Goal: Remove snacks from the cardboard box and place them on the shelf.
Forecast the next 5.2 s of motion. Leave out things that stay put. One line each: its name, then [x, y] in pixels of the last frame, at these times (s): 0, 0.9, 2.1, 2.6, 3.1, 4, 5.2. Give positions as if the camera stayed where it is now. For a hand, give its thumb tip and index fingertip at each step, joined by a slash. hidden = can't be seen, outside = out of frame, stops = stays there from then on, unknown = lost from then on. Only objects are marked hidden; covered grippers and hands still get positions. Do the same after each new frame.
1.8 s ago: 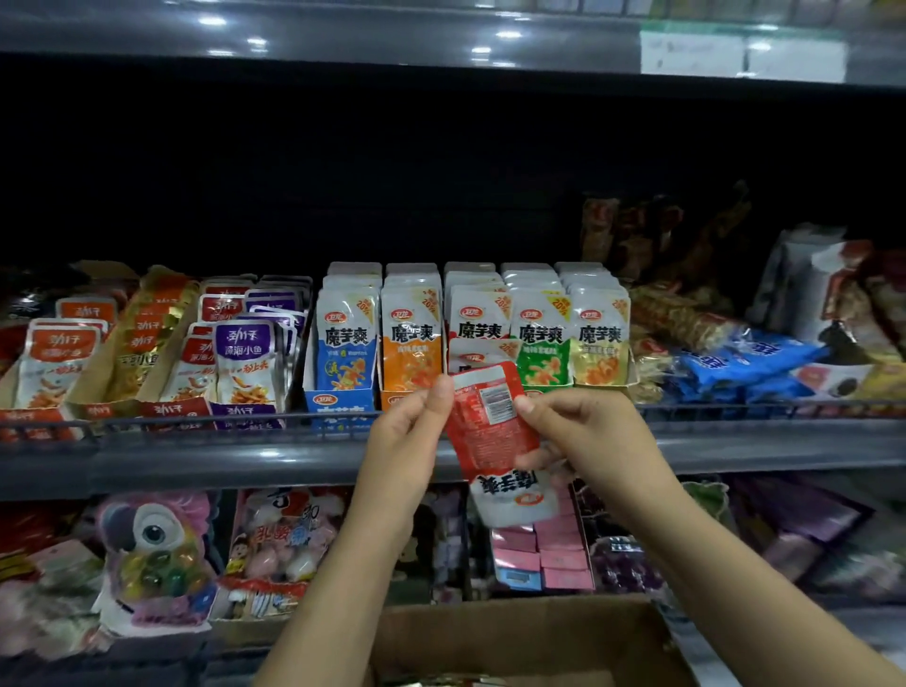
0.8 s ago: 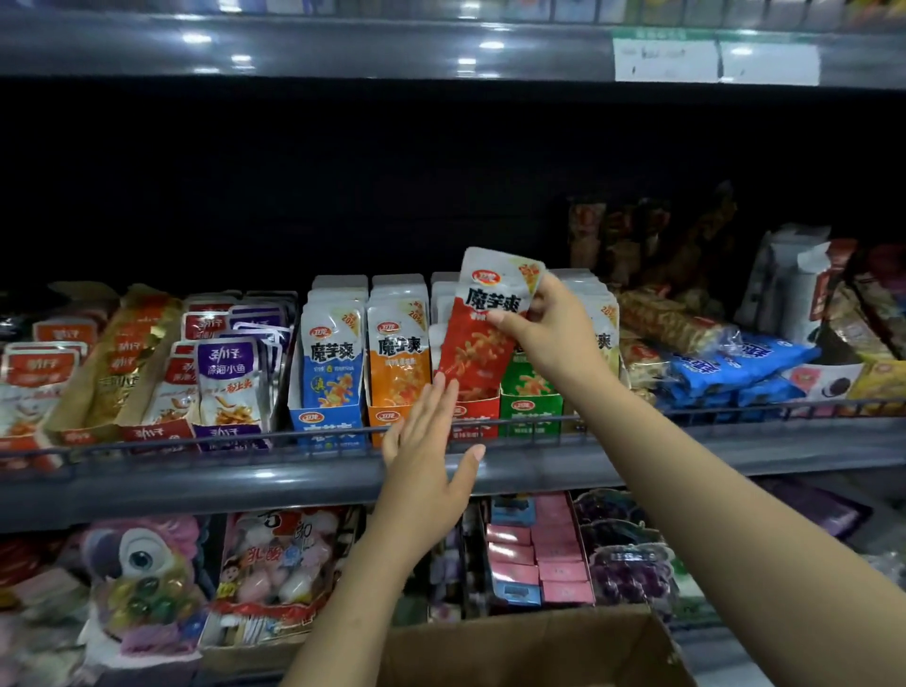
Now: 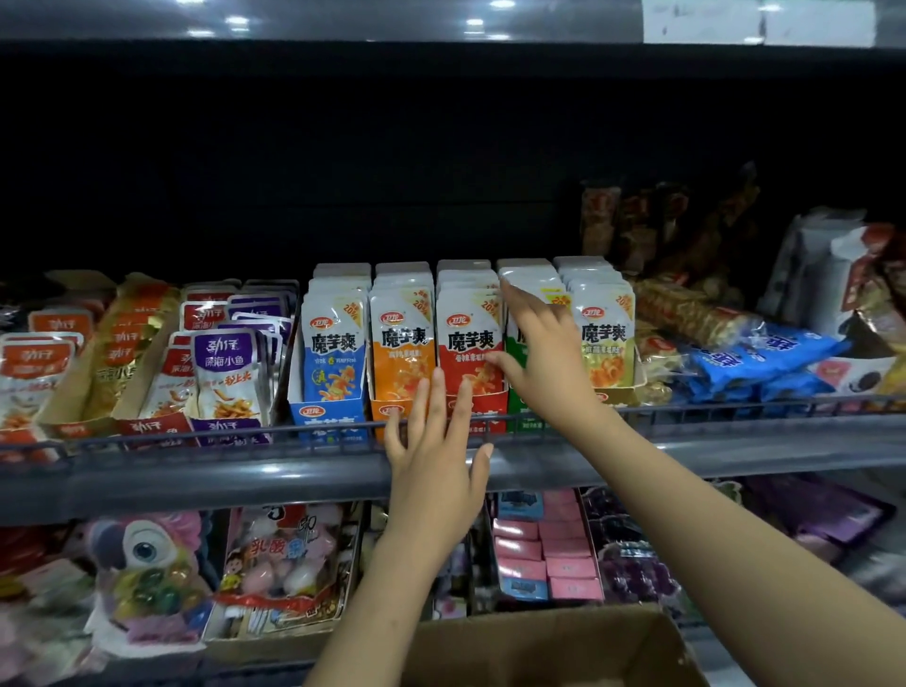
bunch of red konjac snack packets: hidden outside outside outside outside [566, 684] outside
left hand: [488, 431]/[459, 365] outside outside outside outside/[585, 678] [545, 667]/[541, 656] [493, 605]/[500, 642]
right hand: [485, 350]/[505, 277] outside outside outside outside [588, 679]/[567, 647] outside/[532, 662]

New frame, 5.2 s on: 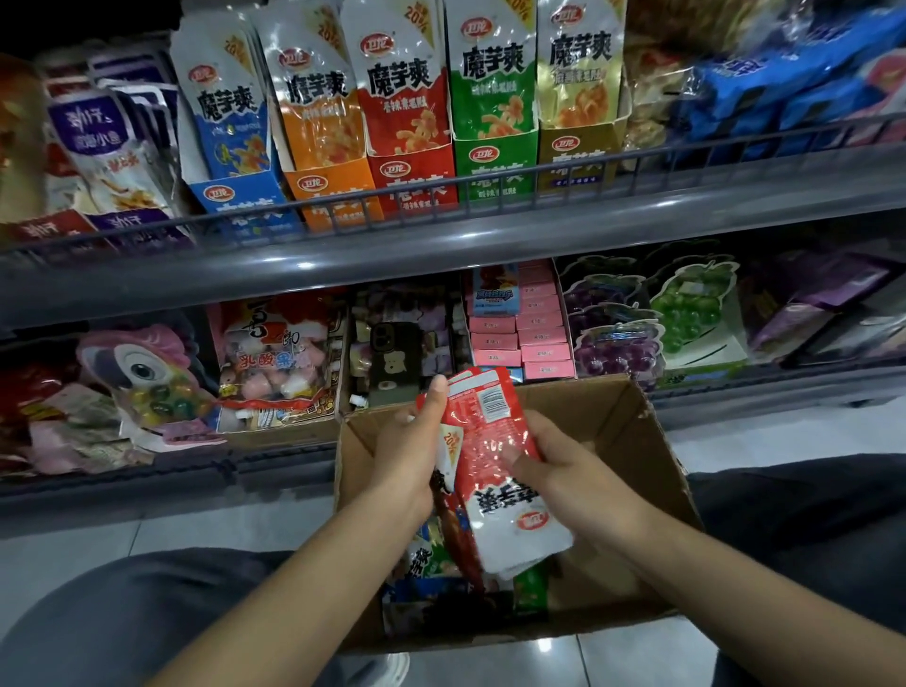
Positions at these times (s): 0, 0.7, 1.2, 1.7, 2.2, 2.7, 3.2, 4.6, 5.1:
bunch of red konjac snack packets: [493, 467] [506, 463] [511, 478] [511, 436] [488, 434] [489, 440] [488, 437] [507, 408] [495, 355]
left hand: [448, 375]/[462, 407] [481, 402]/[497, 402] [491, 400]/[494, 406] [462, 406]/[468, 401] [441, 400]/[445, 396] [442, 386]/[458, 402] [465, 411]/[464, 393] [483, 436]/[469, 363] [458, 370]/[444, 334]
right hand: [492, 440]/[482, 414] [494, 438]/[493, 396] [505, 439]/[493, 410] [541, 390]/[540, 381] [631, 289]/[579, 308] [518, 452]/[518, 450] [491, 497]/[473, 423] [533, 387]/[546, 345] [546, 342]/[530, 329]

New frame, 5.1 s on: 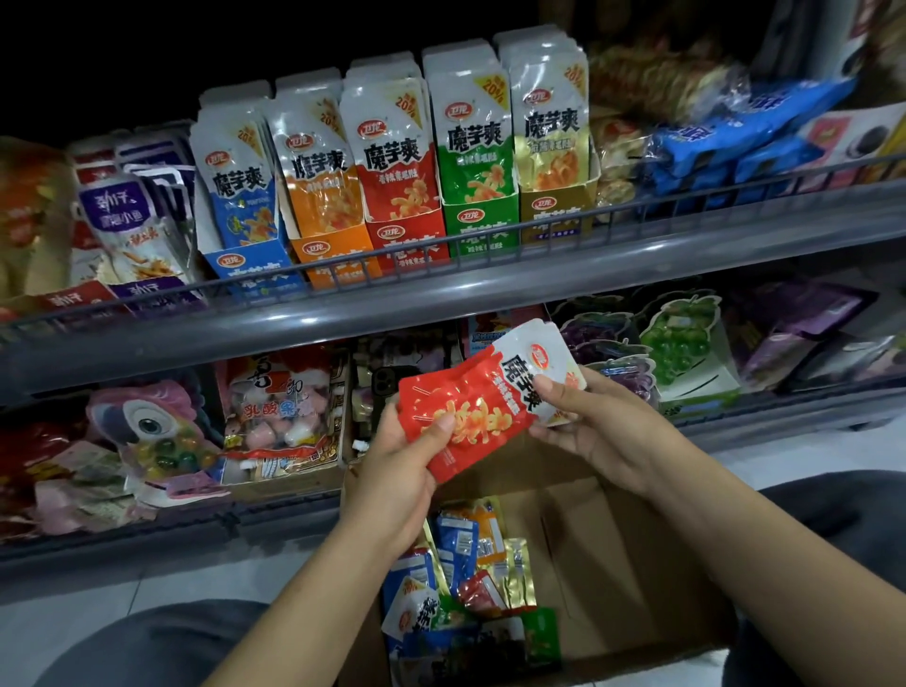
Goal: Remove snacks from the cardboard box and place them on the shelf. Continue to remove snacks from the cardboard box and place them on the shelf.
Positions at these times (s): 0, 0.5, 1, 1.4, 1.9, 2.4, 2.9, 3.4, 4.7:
bunch of red konjac snack packets: [490, 399] [479, 366] [460, 297] [419, 149] [389, 110] [404, 125] [395, 159] stops
left hand: [456, 415]/[441, 381] [406, 335]/[441, 358] [356, 276]/[376, 290] [359, 183]/[339, 187] [401, 231]/[364, 175] [401, 231]/[357, 177] [406, 222]/[334, 152] [409, 276]/[372, 210] [521, 562]/[505, 518]
right hand: [537, 386]/[522, 373] [505, 356]/[514, 322] [469, 277]/[494, 250] [389, 145]/[406, 138] [352, 104]/[377, 69] [375, 133]/[391, 114] [380, 145]/[393, 60] [427, 216]/[441, 140] [632, 570]/[676, 498]

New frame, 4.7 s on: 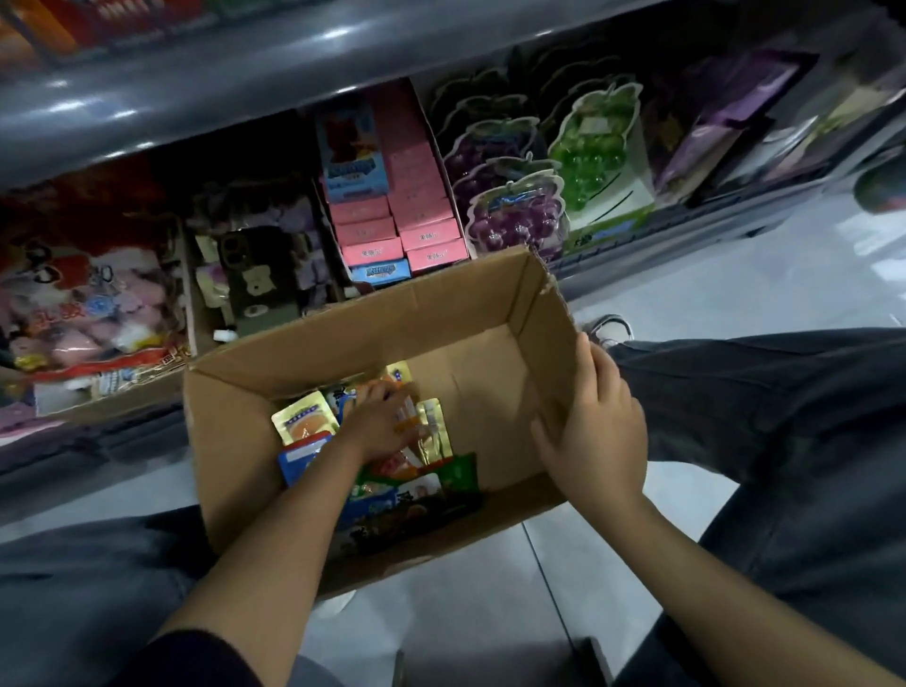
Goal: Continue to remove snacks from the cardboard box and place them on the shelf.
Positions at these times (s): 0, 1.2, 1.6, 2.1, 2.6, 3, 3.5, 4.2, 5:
dark gold konjac snack packet: hidden [462, 381] [421, 309] [326, 268] [315, 270] [334, 280] [343, 270] [336, 285] [417, 219]
red konjac snack packet: hidden [422, 429] [416, 393] [388, 385] [407, 379] [424, 373] [443, 354] [390, 393] [355, 379]
blue konjac snack packet: hidden [383, 436] [361, 405] [323, 414] [339, 414] [344, 417] [342, 395] [335, 443] [298, 424]
orange konjac snack packet: hidden [430, 374] [378, 309] [292, 303] [296, 325] [299, 332] [281, 348] [363, 486] [377, 463]
shiny yellow-gold konjac snack packet: hidden hidden hidden hidden [346, 483] [356, 494] [362, 471] [340, 510] [312, 496]
left hand: [431, 423]/[413, 383] [440, 380]/[429, 369] [391, 309]/[377, 306] [301, 297]/[288, 304] [309, 311]/[318, 311] [289, 330]/[305, 319] [258, 318]/[329, 317] [373, 392]/[356, 344] [331, 386]/[318, 365]
right hand: [535, 416]/[580, 336] [521, 402]/[579, 338] [508, 380]/[576, 325] [380, 306]/[379, 318] [363, 331]/[364, 318] [371, 329]/[368, 320] [391, 300]/[389, 290] [339, 357]/[366, 326] [473, 169]/[477, 175]

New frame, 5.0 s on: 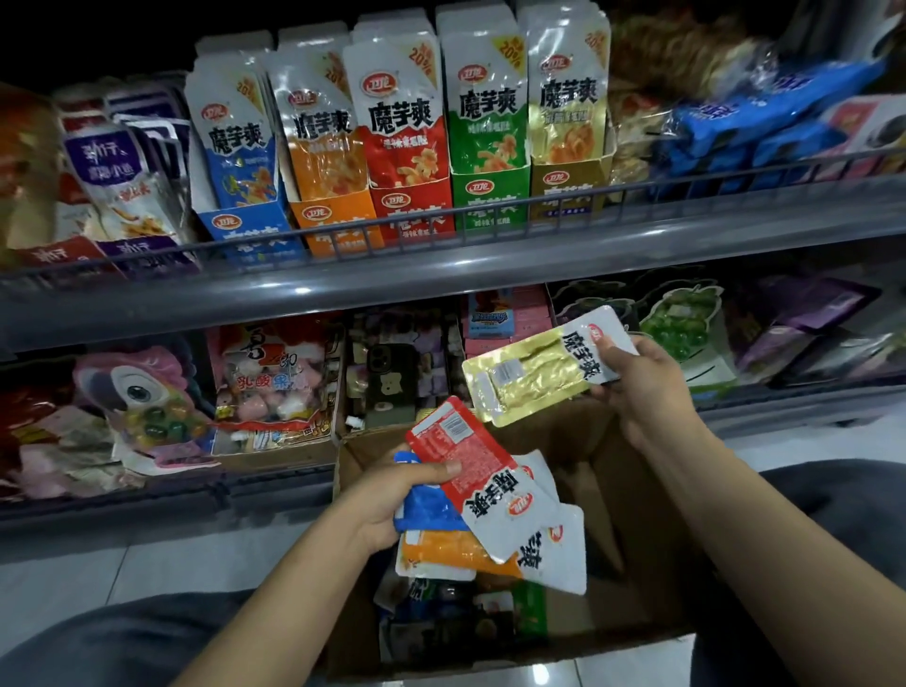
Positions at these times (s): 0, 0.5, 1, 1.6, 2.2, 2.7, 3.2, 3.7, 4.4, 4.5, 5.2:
dark gold konjac snack packet: [549, 365] [494, 409] [477, 412] [513, 364] [515, 332] [588, 153] [583, 23] [571, 111] [576, 86] stops
red konjac snack packet: [481, 476] [447, 433] [412, 425] [416, 408] [394, 366] [448, 316] [477, 281] [493, 282] [445, 281] [440, 293] [444, 258]
blue konjac snack packet: [432, 503] [427, 474] [439, 493] [428, 471] [409, 422] [462, 373] [489, 339] [499, 337] [448, 347] [433, 354] [419, 371]
orange konjac snack packet: [488, 552] [485, 503] [496, 522] [479, 492] [464, 442] [524, 407] [551, 365] [558, 364] [522, 373] [520, 389] hidden
shiny yellow-gold konjac snack packet: [432, 568] [428, 530] [443, 546] [420, 525] [401, 474] [445, 429] [474, 390] [484, 385] [436, 397] [421, 403] [367, 389]
left hand: [463, 477]/[455, 458] [447, 432]/[443, 428] [466, 445]/[456, 428] [438, 410]/[422, 401] [418, 361]/[401, 357] [472, 311]/[450, 303] [507, 270]/[483, 253] [514, 273]/[493, 252] [475, 275]/[452, 260] [465, 284]/[442, 272] [389, 331]/[371, 312]
right hand: [596, 340]/[600, 345] [528, 434]/[530, 436] [483, 463]/[494, 430] [536, 396]/[539, 369] [570, 336]/[527, 291] [619, 66]/[610, 61] outside [566, 42]/[535, 24] [488, 281]/[476, 244] [469, 324]/[470, 296] [493, 255]/[500, 273]

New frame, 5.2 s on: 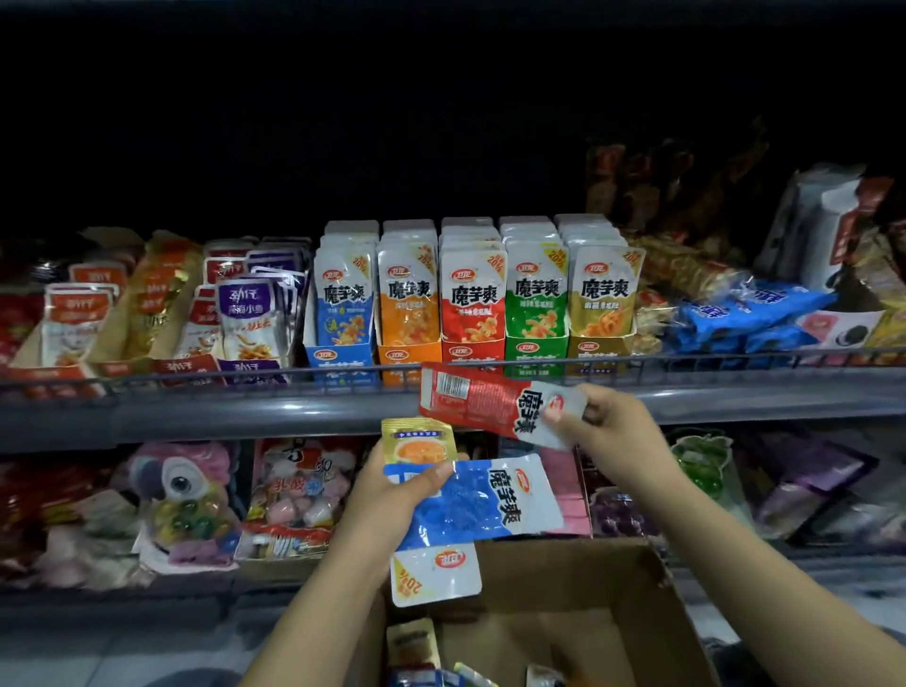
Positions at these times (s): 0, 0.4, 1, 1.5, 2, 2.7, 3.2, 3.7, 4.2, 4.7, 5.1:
red konjac snack packet: [503, 407] [525, 403] [506, 300] [467, 295] stops
blue konjac snack packet: [474, 501] [475, 486] [475, 467] [479, 452] [475, 455] [443, 416] [387, 361] [338, 319] [343, 304] stops
shiny yellow-gold konjac snack packet: [428, 513] [427, 501] [429, 482] [433, 470] [430, 472] [400, 446] [335, 454] [304, 430] [306, 428] [339, 415] [432, 414]
left hand: [452, 463]/[437, 444] [447, 449]/[429, 440] [447, 431]/[431, 419] [449, 419]/[433, 406] [446, 421]/[430, 407] [383, 399]/[388, 380] [268, 368]/[351, 373] [297, 384]/[291, 365] [291, 387]/[289, 376] [321, 380]/[314, 375] [409, 399]/[401, 383]
right hand: [542, 409]/[547, 424] [555, 347]/[551, 371] [525, 247]/[518, 225] [487, 253]/[472, 240] [487, 292]/[500, 243] [509, 417]/[477, 375] [383, 290]/[401, 294] [334, 277]/[338, 244] [332, 282]/[332, 241] [351, 309]/[349, 296] [479, 429]/[490, 423]

